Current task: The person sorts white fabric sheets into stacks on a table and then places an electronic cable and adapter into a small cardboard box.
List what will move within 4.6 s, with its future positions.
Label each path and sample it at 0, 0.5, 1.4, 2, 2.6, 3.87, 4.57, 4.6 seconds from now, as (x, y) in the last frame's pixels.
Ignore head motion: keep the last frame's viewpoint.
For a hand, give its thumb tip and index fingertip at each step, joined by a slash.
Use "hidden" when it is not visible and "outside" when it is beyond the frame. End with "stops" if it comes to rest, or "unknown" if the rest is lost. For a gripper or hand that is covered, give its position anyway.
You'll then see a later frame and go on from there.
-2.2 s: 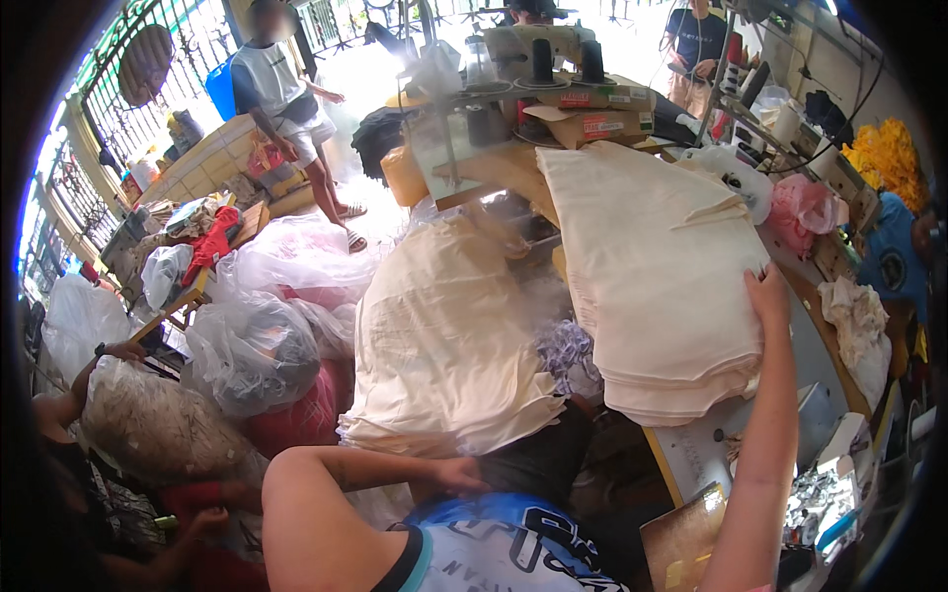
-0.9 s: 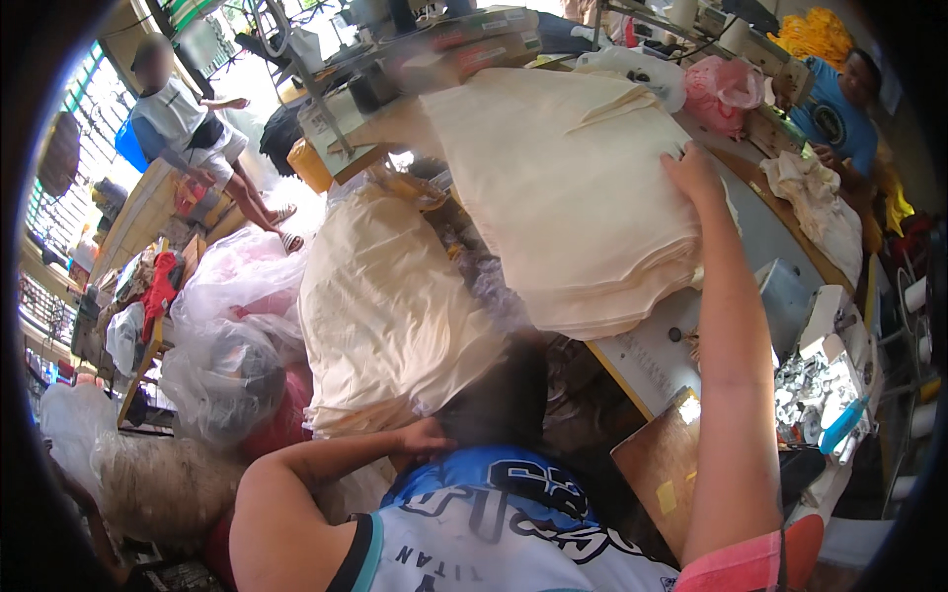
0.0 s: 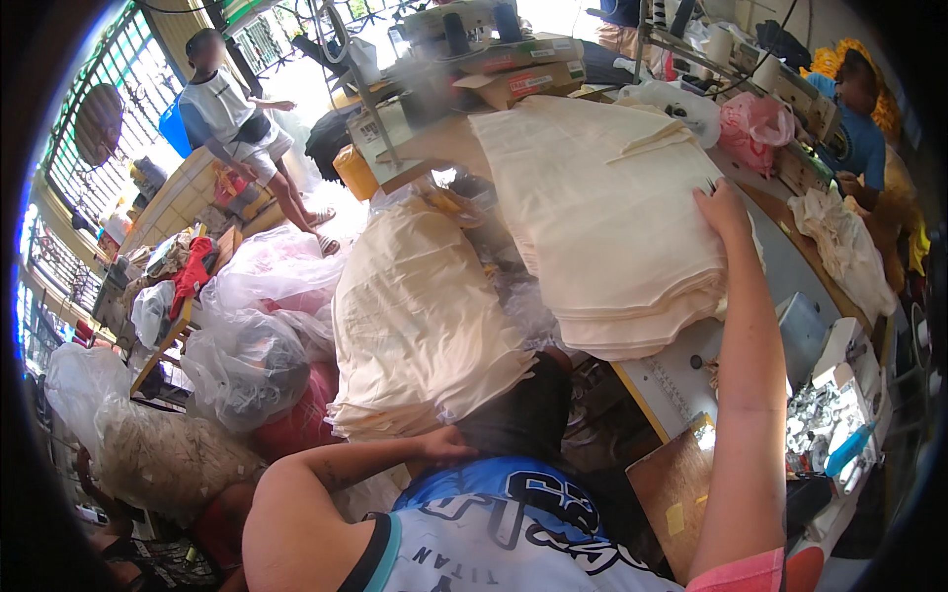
left hand: (475, 453)/(453, 467) (477, 454)/(455, 465) (509, 384)/(481, 345) (388, 378)/(354, 372) (370, 377)/(361, 399) (445, 343)/(442, 324) (603, 137)/(604, 121) (603, 136)/(604, 121)
right hand: (698, 192)/(716, 187) (701, 187)/(718, 190) (721, 182)/(735, 185) (719, 177)/(736, 175) (709, 183)/(726, 188) (701, 192)/(718, 193) (695, 203)/(712, 195) (696, 203)/(713, 195)

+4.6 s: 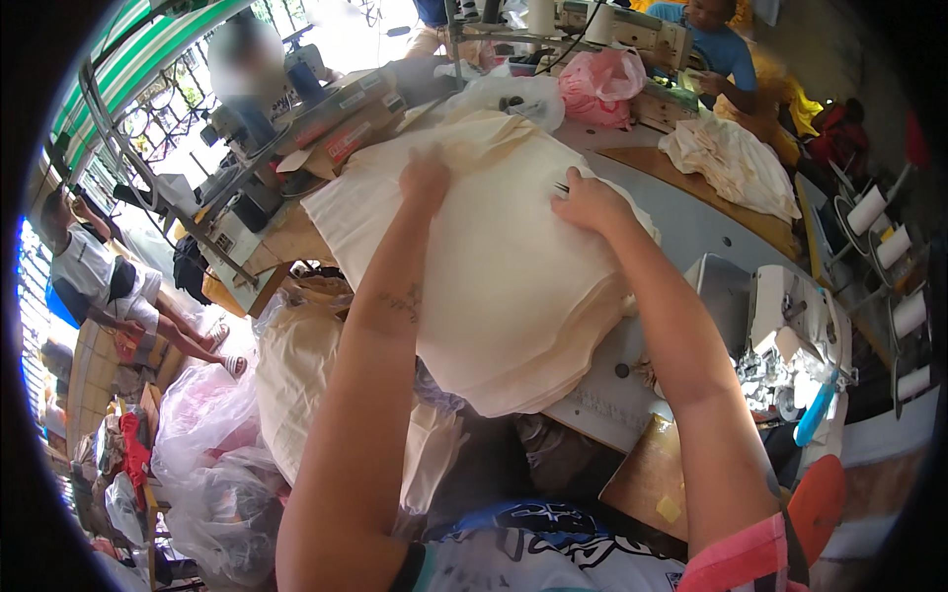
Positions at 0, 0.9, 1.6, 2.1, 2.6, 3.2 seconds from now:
dark thread snips: (563, 188) (567, 189) (556, 189) (557, 189) (549, 180) (628, 216)
left hand: (439, 166)/(436, 148) (451, 155)/(444, 144) (495, 169)/(485, 148) (519, 271)/(500, 226) (523, 263)/(504, 219) (521, 259)/(502, 214)
right hand: (559, 200)/(575, 180) (563, 200)/(579, 180) (555, 200)/(568, 178) (557, 196)/(572, 177) (556, 188)/(563, 177) (616, 231)/(647, 209)

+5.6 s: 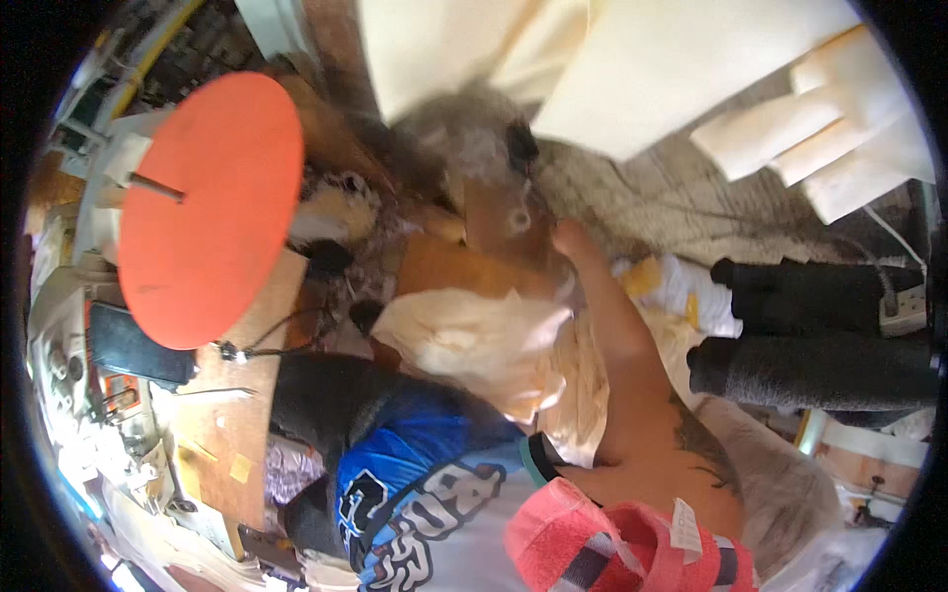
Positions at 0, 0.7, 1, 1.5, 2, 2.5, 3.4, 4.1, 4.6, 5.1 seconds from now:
right hand: (555, 229)/(560, 231) (361, 413)/(369, 406) (274, 512)/(276, 507) (249, 535)/(212, 524) (254, 522)/(232, 513) (242, 540)/(239, 522) outside unknown

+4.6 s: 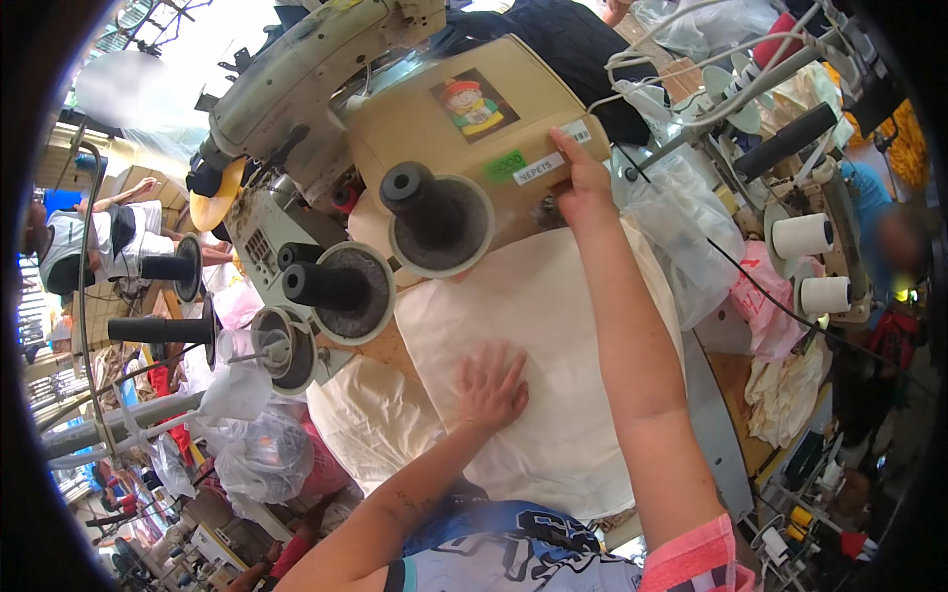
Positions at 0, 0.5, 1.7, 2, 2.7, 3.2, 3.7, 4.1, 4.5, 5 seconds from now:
small cardboard box with fragile and green stickers: (474, 141) (540, 151) (548, 361) (508, 332) (485, 328) (475, 305) (478, 299) (480, 303) stops
coiled black USB cable: hidden hidden hidden hidden (497, 407) (497, 407) (497, 407) (497, 407) (497, 407) (503, 368)
black oblong adapter: hidden hidden hidden hidden (460, 386) (460, 386) (462, 383) (538, 384) (533, 433) (539, 426)
left hand: (521, 386)/(522, 354) (518, 387)/(519, 354) (462, 378)/(434, 345) (401, 360)/(408, 338) (368, 368)/(382, 365) (365, 365)/(380, 365) (359, 356)/(382, 354) (360, 358)/(381, 363) (357, 356)/(379, 360) (370, 378)/(393, 374)
right hand: (554, 132)/(563, 127) (626, 163)/(622, 152) (638, 348)/(627, 335) (676, 357)/(649, 376) (603, 319)/(596, 318) (489, 372)/(489, 366) (482, 357)/(481, 349) (559, 343)/(543, 337) (492, 362)/(500, 354) (515, 359)/(514, 353)

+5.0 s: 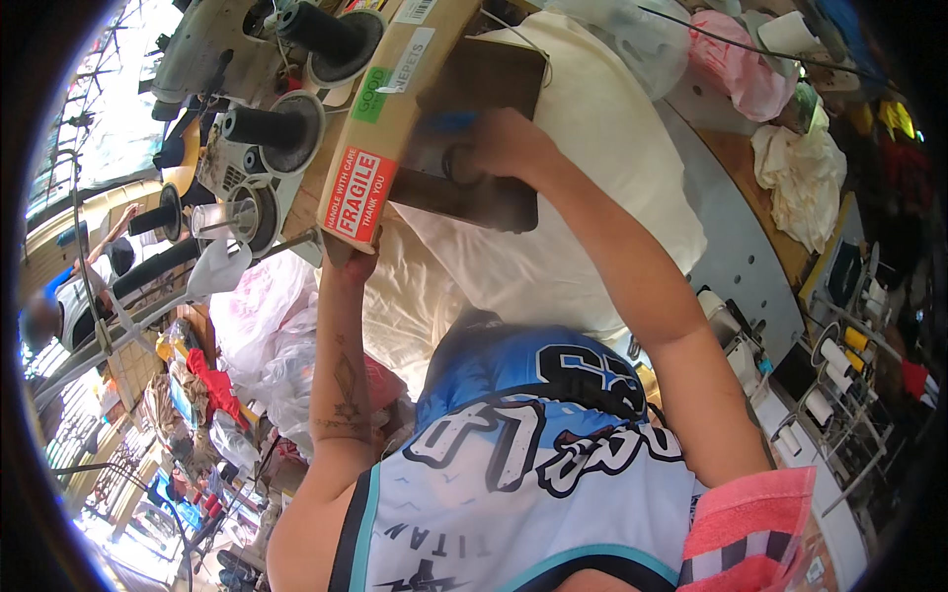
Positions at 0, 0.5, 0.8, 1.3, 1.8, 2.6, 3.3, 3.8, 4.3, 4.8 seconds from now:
coiled black USB cable: (462, 163) (527, 153) (538, 197) (554, 203) (534, 203) (545, 202) (637, 127) (626, 125) (617, 128) (482, 167)
black oblong adapter: (512, 204) (560, 226) (567, 250) (576, 257) (576, 250) (573, 238) (658, 202) (650, 201) (643, 199) (551, 222)
left hand: (335, 211)/(355, 199) (340, 195)/(358, 194) (342, 202)/(362, 193) (342, 200)/(357, 198) (340, 201)/(357, 194) (339, 204)/(356, 201) (325, 199)/(354, 190) stops
right hand: (475, 154)/(475, 152) (520, 166)/(522, 171) (527, 186)/(526, 177) (543, 192)/(534, 176) (550, 198)/(541, 178) (574, 193)/(554, 173) (643, 119)/(662, 126) (634, 120)/(659, 126) (627, 126)/(654, 138) (503, 165)/(502, 163)

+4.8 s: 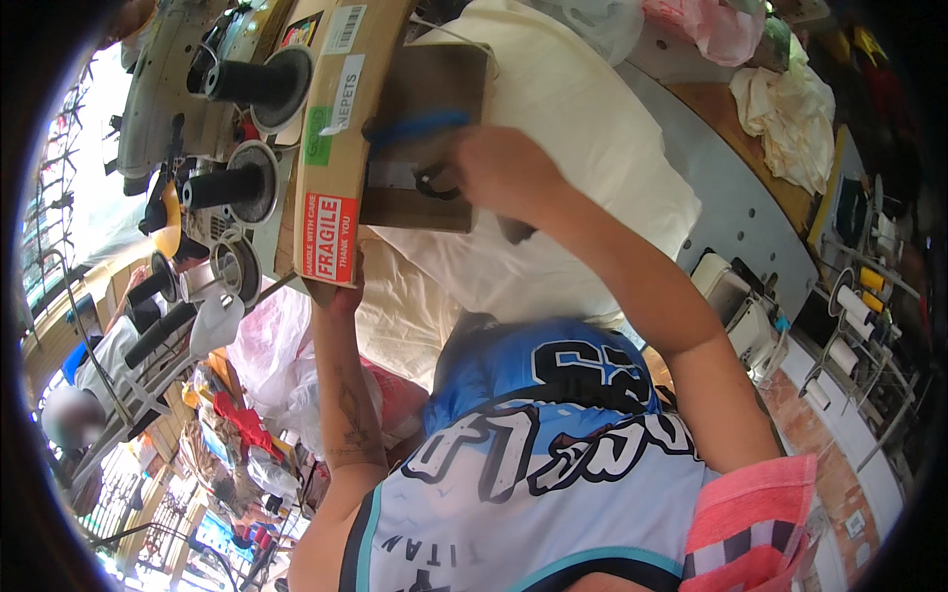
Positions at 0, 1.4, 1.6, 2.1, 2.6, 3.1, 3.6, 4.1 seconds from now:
small cardboard box with fragile and green stickers: (382, 141) (403, 136) (399, 135) (393, 139) (382, 142) (384, 138) (405, 157) (430, 174)
coiled black USB cable: (436, 181) (422, 194) (422, 194) (422, 194) (422, 194) hidden hidden hidden
black oblong adapter: (515, 225) hidden hidden hidden hidden hidden (512, 155) (583, 197)
small blue and white card packet: (391, 175) (428, 157) (440, 161) (440, 169) hidden hidden hidden hidden
left hand: (296, 240)/(322, 220) (330, 235)/(348, 215) (323, 238)/(339, 219) (320, 242)/(337, 223) (308, 241)/(334, 227) (312, 238)/(337, 219) (336, 240)/(350, 226) (374, 239)/(344, 235)
right hand: (462, 171)/(461, 168) (490, 174)/(486, 168) (502, 193)/(500, 182) (495, 190)/(499, 193) (430, 166)/(421, 157) (419, 165)/(415, 150) (476, 93)/(495, 69) (558, 108)/(525, 132)

